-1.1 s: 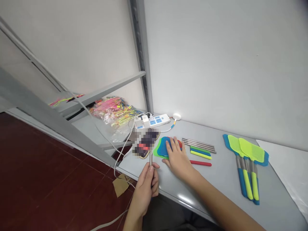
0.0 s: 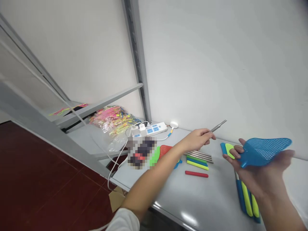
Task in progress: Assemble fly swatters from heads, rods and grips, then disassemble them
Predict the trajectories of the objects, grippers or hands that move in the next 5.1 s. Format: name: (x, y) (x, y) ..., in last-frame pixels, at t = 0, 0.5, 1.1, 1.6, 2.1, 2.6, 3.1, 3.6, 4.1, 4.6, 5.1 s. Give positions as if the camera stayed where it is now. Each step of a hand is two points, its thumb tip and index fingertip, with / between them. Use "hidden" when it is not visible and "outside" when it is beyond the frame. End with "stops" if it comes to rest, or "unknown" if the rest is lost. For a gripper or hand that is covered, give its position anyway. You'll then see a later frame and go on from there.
blue handle grip: hidden (207, 176) hidden hidden hidden hidden hidden (197, 182) (197, 184) (192, 182) (184, 193)
telescopic metal rod: (218, 126) (224, 162) (225, 168) (224, 167) (222, 167) (221, 164) (215, 166) (214, 167) (213, 170) (218, 168) (237, 175)
blue swatter head: (265, 151) (256, 150) (249, 155) (248, 155) (242, 154) (245, 154) (240, 155) (237, 153) (235, 153) (251, 151) (306, 157)
left hand: (212, 134)/(216, 142) (220, 167)/(225, 178) (219, 174)/(224, 182) (218, 173)/(222, 181) (217, 170)/(221, 180) (218, 168)/(222, 179) (220, 168)/(218, 174) (218, 164)/(220, 175) (220, 166)/(220, 176) (221, 167)/(219, 177) (225, 181)/(217, 191)
right hand: (285, 147)/(247, 142) (259, 150)/(250, 143) (255, 153)/(249, 148) (254, 154)/(248, 149) (245, 153)/(238, 146) (242, 154)/(235, 146) (223, 160)/(221, 167) (222, 161)/(222, 169) (222, 162)/(222, 171) (229, 161)/(224, 161) (250, 170)/(243, 171)

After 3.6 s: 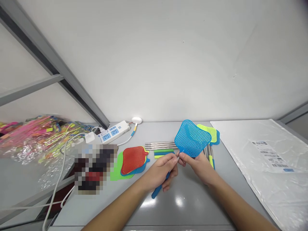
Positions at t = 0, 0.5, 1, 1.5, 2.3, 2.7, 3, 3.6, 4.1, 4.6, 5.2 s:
blue handle grip: (159, 187) (157, 192) (152, 193) (137, 221) outside hidden outside hidden hidden hidden outside
telescopic metal rod: (174, 162) (173, 167) (177, 163) (191, 168) outside outside outside outside outside hidden hidden
blue swatter head: (192, 139) (191, 140) (203, 133) (239, 132) hidden hidden hidden hidden hidden hidden hidden
left hand: (177, 158)/(181, 167) (178, 160)/(181, 169) (179, 161)/(179, 172) (180, 181)/(175, 194) outside unknown
right hand: (180, 154)/(182, 160) (180, 155)/(181, 163) (185, 151)/(182, 151) (201, 157)/(197, 158) outside outside outside outside outside outside outside

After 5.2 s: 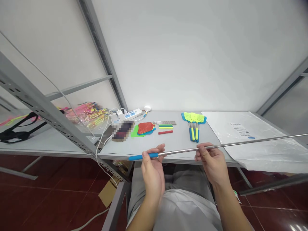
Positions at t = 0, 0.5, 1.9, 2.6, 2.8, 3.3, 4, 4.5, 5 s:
blue handle grip: (143, 157) (143, 155) (127, 154) (147, 152) (145, 153) (135, 153) (157, 154) (188, 148) (201, 129)
telescopic metal rod: (229, 144) (227, 157) (196, 150) (187, 164) (185, 158) (170, 148) (176, 149) (193, 140) (200, 121)
blue swatter head: hidden (306, 152) (279, 147) (247, 185) (236, 169) (212, 143) (204, 143) (207, 118) (195, 108)
left hand: (145, 153)/(157, 152) (141, 152)/(154, 151) (123, 151)/(137, 148) (153, 152)/(164, 151) (149, 150)/(160, 148) (135, 149)/(133, 148) (154, 147)/(157, 148) (186, 152)/(189, 158) (177, 135)/(180, 138)
right hand: (198, 147)/(196, 147) (182, 155)/(180, 153) (200, 149)/(197, 147) (173, 161)/(174, 161) (180, 157)/(178, 156) (219, 142)/(209, 139) (203, 143)/(202, 146) (186, 144)/(183, 143) (200, 125)/(205, 120)

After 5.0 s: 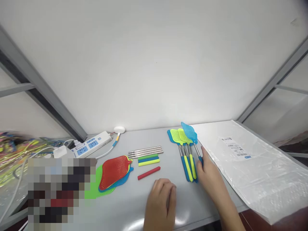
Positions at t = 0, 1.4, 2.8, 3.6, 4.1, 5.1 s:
blue handle grip: (202, 163) (191, 164) (193, 172) stops
telescopic metal rod: (197, 150) (187, 149) hidden hidden (188, 153) (188, 153)
blue swatter head: (190, 132) (182, 135) (184, 138) stops
red handle grip: (149, 173) (149, 173) (153, 181) (136, 190) (143, 201) outside
telescopic metal rod: hidden hidden (142, 153) (144, 142) (150, 172) outside
left hand: (172, 189)/(177, 192) (172, 187)/(178, 192) (145, 189)/(148, 186) (133, 193)/(138, 190) (142, 208)/(147, 200) outside
right hand: (200, 159)/(202, 147) (190, 164)/(187, 158) (153, 153)/(153, 155) (147, 145)/(148, 144) (145, 182)/(150, 179) unknown

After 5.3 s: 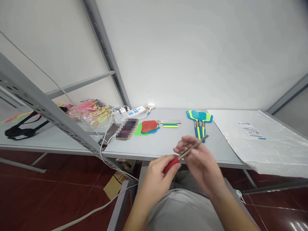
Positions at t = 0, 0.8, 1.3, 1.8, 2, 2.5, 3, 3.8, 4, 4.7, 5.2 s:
red handle grip: (170, 166) (177, 180) (165, 174) hidden hidden hidden hidden (173, 168) (175, 169) (174, 171) hidden
telescopic metal rod: (193, 148) (209, 170) (192, 160) (138, 137) (134, 137) (135, 137) (152, 138) (189, 158) (189, 161) stops
red swatter head: (150, 126) (150, 126) (150, 126) (150, 126) (147, 128) (147, 132) (177, 126) (218, 145) (218, 146) (222, 146) (222, 145)
left hand: (180, 165)/(183, 161) (140, 152)/(162, 157) (141, 151)/(161, 155) (137, 144)/(144, 151) (134, 143)/(140, 145) (134, 143)/(140, 146) (149, 146)/(154, 147) (182, 167)/(186, 165) (183, 169)/(186, 169) (183, 171)/(186, 168) (182, 171)/(187, 168)
right hand: (191, 148)/(186, 143) (228, 152)/(218, 176) (197, 140)/(193, 163) (138, 131)/(137, 124) (139, 137)/(143, 123) (145, 133)/(141, 129) (180, 121)/(177, 120) (236, 150)/(240, 145) (238, 152)/(243, 144) (243, 151)/(248, 143) (242, 149)/(246, 142)

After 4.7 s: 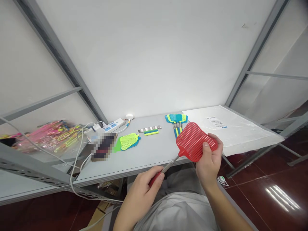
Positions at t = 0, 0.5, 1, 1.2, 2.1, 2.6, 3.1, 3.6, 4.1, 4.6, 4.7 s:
red handle grip: (155, 178) hidden hidden hidden hidden hidden (121, 174) (118, 195) (78, 199) (91, 187) (94, 187)
telescopic metal rod: (170, 164) (170, 165) (171, 164) (167, 164) (162, 169) (170, 160) (182, 159) (167, 170) (170, 160) (180, 155) (181, 155)
red swatter head: (195, 142) (195, 141) (194, 138) (190, 140) (186, 145) (212, 136) (236, 145) (209, 151) (227, 135) (232, 132) (234, 132)
left hand: (163, 176)/(167, 171) (163, 176)/(168, 171) (165, 174)/(171, 169) (161, 175)/(166, 172) (162, 174)/(165, 179) (152, 175)/(151, 178) (160, 173)/(165, 167) (155, 171)/(160, 182) (115, 176)/(121, 191) (123, 167)/(130, 181) (126, 167)/(136, 180)
right hand: (206, 143)/(209, 135) (205, 142)/(207, 135) (187, 144)/(190, 151) (181, 147)/(186, 158) (167, 163)/(169, 173) (189, 147)/(189, 151) (178, 156)/(174, 159) (167, 166)/(165, 171) (206, 140)/(203, 145) (186, 149)/(184, 151) (181, 152)/(178, 155)

